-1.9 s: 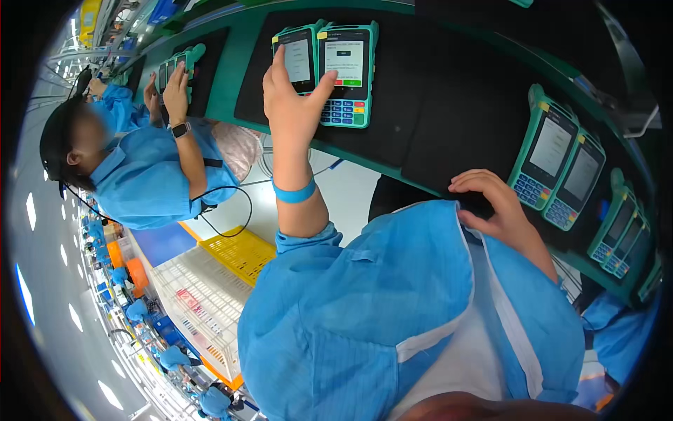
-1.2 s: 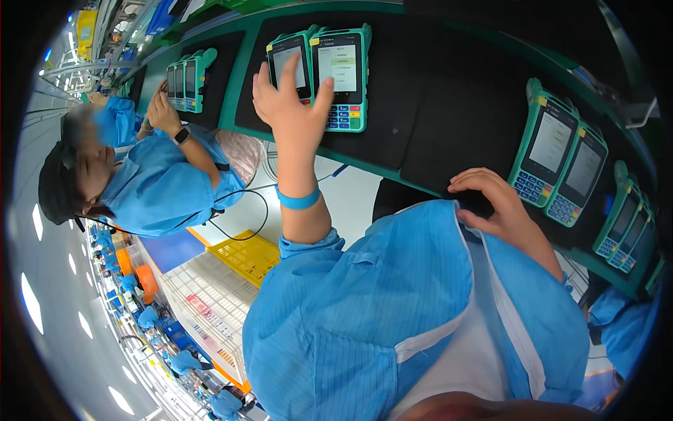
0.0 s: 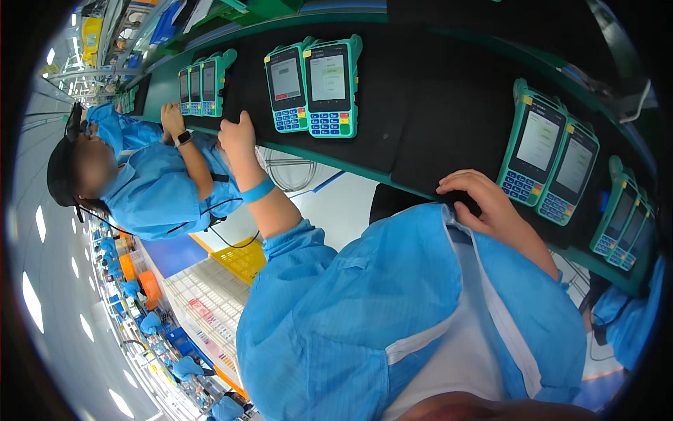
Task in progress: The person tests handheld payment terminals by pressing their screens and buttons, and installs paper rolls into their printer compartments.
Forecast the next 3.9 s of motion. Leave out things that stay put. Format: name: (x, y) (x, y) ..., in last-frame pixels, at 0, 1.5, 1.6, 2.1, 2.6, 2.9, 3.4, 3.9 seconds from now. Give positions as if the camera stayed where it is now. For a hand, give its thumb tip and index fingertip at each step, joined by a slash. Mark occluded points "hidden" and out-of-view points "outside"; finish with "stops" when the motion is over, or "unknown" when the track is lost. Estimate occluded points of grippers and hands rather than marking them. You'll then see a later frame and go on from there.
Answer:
green payment terminal: (287, 88) (267, 70) (288, 65) (319, 73) (317, 82) (332, 87) (342, 89) (342, 89)
green payment terminal: (331, 88) (296, 67) (319, 65) (363, 75) (360, 86) (379, 88) (388, 92) (388, 92)
green payment terminal: (212, 84) (212, 84) (212, 84) (212, 84) (212, 84) (212, 84) (212, 84) (195, 87)
black mat: (316, 95) (303, 72) (320, 73) (347, 81) (352, 93) (365, 98) stops
black mat: (216, 95) (216, 95) (216, 95) (216, 95) (216, 95) (216, 95) (224, 78) (229, 82)
black mat: (486, 137) (524, 107) (536, 112) (515, 117) (428, 104) stops
left hand: (244, 112)/(227, 122) (248, 51)/(237, 50) (266, 46)/(254, 46) (292, 56)/(273, 49) (313, 71)/(305, 47) (313, 75)/(309, 51) (250, 96)/(242, 85) (254, 91)/(256, 78)
right hand: (461, 206)/(446, 191) (398, 160)/(389, 117) (408, 152)/(407, 106) (415, 152)/(416, 113) (378, 117)/(393, 81) (379, 89)/(402, 59) (382, 93)/(403, 65) (382, 97)/(403, 70)

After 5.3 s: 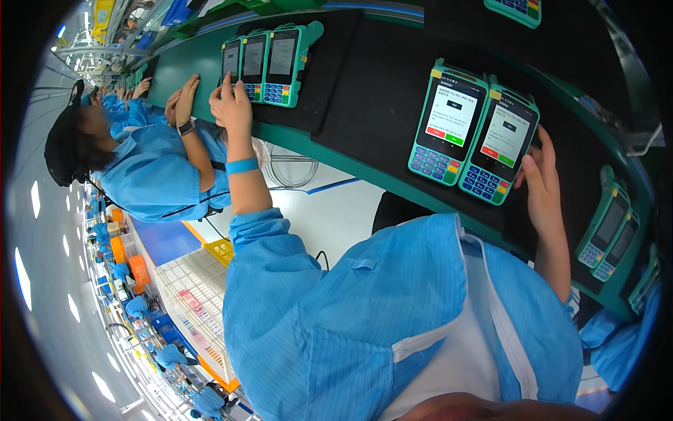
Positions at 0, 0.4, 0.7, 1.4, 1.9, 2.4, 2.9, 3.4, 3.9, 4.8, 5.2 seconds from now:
green payment terminal: (448, 124) (448, 124) (448, 124) (448, 124) (448, 124) (448, 124) (452, 109) (550, 177) stops
green payment terminal: (501, 143) (501, 143) (501, 143) (501, 143) (501, 143) (501, 143) (499, 131) (581, 198) stops
black mat: (452, 132) (452, 132) (452, 132) (452, 132) (452, 132) (452, 132) (452, 132) (452, 132) (452, 132) (461, 94) (458, 100)
left hand: (241, 83)/(230, 74) (236, 75)/(229, 65) (235, 67)/(228, 57) (258, 64)/(255, 47) (282, 68)/(283, 47) (416, 113)/(396, 56) (458, 122)/(438, 64) (465, 125)/(474, 92) (432, 94)/(427, 60) (366, 92)/(338, 95) (373, 95)/(353, 79)
right hand: (528, 154)/(534, 126) (530, 152)/(537, 124) (531, 152)/(535, 124) (534, 150)/(538, 122) (533, 151)/(536, 122) (526, 146)/(534, 117) (520, 149)/(537, 115) (524, 159)/(537, 116) (533, 156)/(545, 113) (531, 206)/(560, 162) (535, 216)/(545, 193)

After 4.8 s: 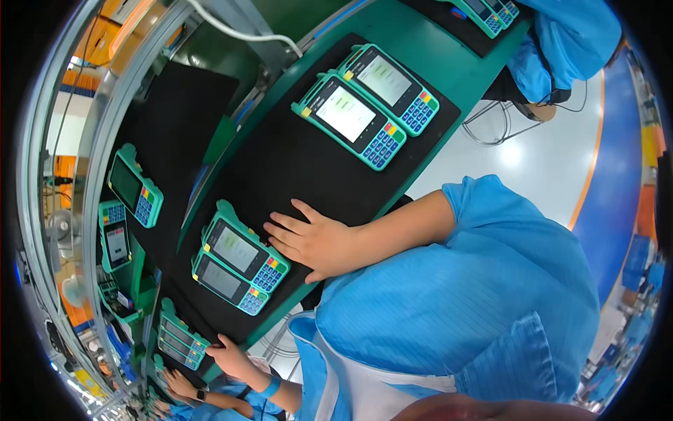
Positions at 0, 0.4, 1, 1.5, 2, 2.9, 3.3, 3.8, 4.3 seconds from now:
green payment terminal: (184, 332) (184, 332) (184, 332) (195, 343) (214, 330) (222, 328) stops
green payment terminal: (181, 343) (181, 343) (181, 343) (195, 357) (207, 347) (208, 342) stops
green payment terminal: (178, 354) (178, 354) (178, 354) (192, 368) (200, 360) (197, 354) stops
black mat: (242, 263) (248, 263) (305, 211) (312, 219) stops
black mat: (187, 339) (187, 339) (187, 339) (199, 349) (213, 341) (227, 334) stops
left hand: (219, 335)/(217, 347) (220, 334)/(209, 337) (245, 317)/(237, 312) (216, 349)/(210, 345) (243, 332)/(245, 335) (227, 373)/(218, 372) (217, 359)/(204, 357) (209, 362)/(196, 360) (206, 361)/(197, 363)
right hand: (309, 277)/(274, 241) (321, 274)/(300, 261) (377, 230)/(360, 221) (342, 224)/(325, 227) (343, 177)/(334, 181) (339, 163)/(330, 158) (337, 163)/(329, 157) (340, 152)/(332, 144) (335, 154)/(327, 147)

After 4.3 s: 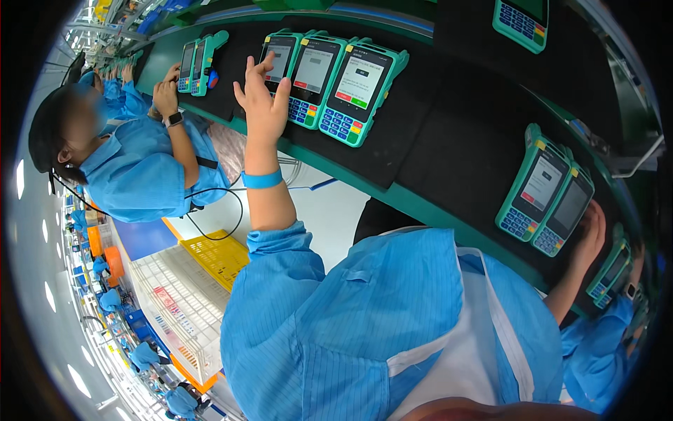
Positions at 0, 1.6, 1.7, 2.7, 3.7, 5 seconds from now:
black mat: (342, 101) (342, 101) (342, 101) (342, 101) (342, 101) (332, 78)
left hand: (289, 79)/(271, 66) (320, 81)/(316, 58) (319, 81)/(314, 60) (322, 79)/(316, 57) (271, 70)/(261, 61) (251, 49)/(253, 62)

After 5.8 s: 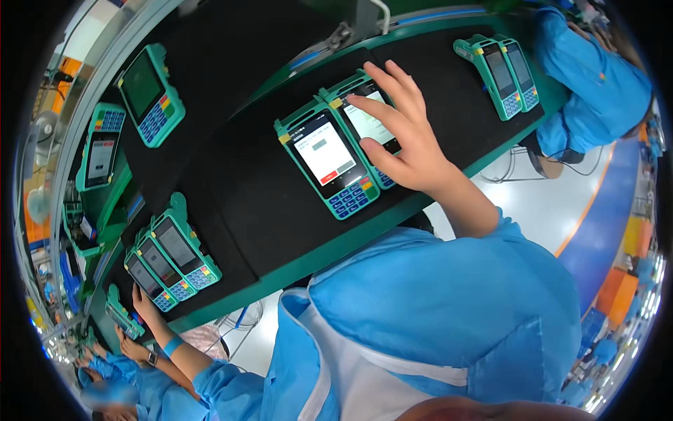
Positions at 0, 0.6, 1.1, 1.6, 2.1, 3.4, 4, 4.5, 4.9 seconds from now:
green payment terminal: (185, 247) (269, 183) (289, 184) stops
green payment terminal: (165, 265) (229, 213) (248, 218) (240, 211) stops
green payment terminal: (148, 280) (197, 240) (217, 241) (207, 237) stops
black mat: (187, 253) (262, 197) (280, 205) (274, 202) stops
left hand: (141, 284)/(136, 280) (179, 252)/(168, 250) (197, 265)/(185, 256) (190, 270)/(178, 262) (208, 265)/(172, 254) (199, 249)/(167, 237) (197, 247)/(164, 236) (196, 246)/(165, 234) (191, 246)/(164, 236)
right hand: (365, 146)/(351, 107) (398, 132)/(390, 96) (347, 175)/(342, 128) (339, 201)/(330, 156) (281, 262)/(253, 248) (458, 104)/(459, 84) (448, 102)/(454, 80) stops

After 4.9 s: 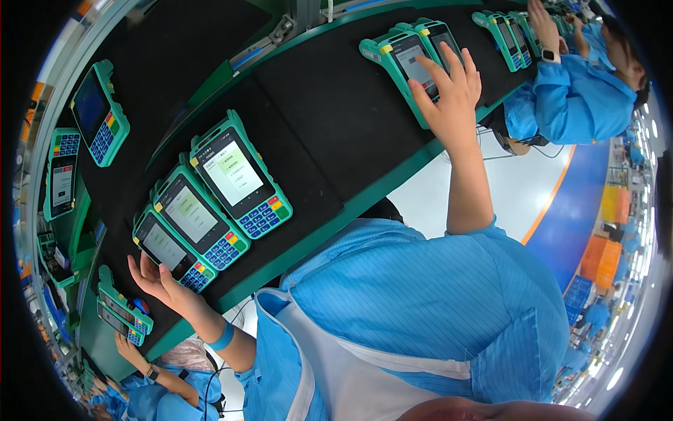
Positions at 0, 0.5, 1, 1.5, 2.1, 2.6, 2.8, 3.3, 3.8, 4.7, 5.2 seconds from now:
left hand: (158, 266)/(131, 258) (153, 269)/(131, 259) (173, 317)/(161, 311) (149, 349)/(139, 348) (144, 351)/(134, 350) (138, 340)/(124, 335) (134, 344)/(122, 340) (127, 341)/(118, 334) (142, 321)/(140, 315) (189, 348)/(182, 327) (213, 315)/(191, 316)
right hand: (414, 83)/(421, 60) (413, 84)/(422, 59) (353, 177)/(334, 152) (291, 203)/(292, 203) (289, 199)/(290, 201) (286, 201)/(288, 202) (288, 202)/(289, 202) (286, 199)/(286, 197) (323, 150)/(324, 128) (461, 89)/(463, 76) (450, 112)/(447, 101)

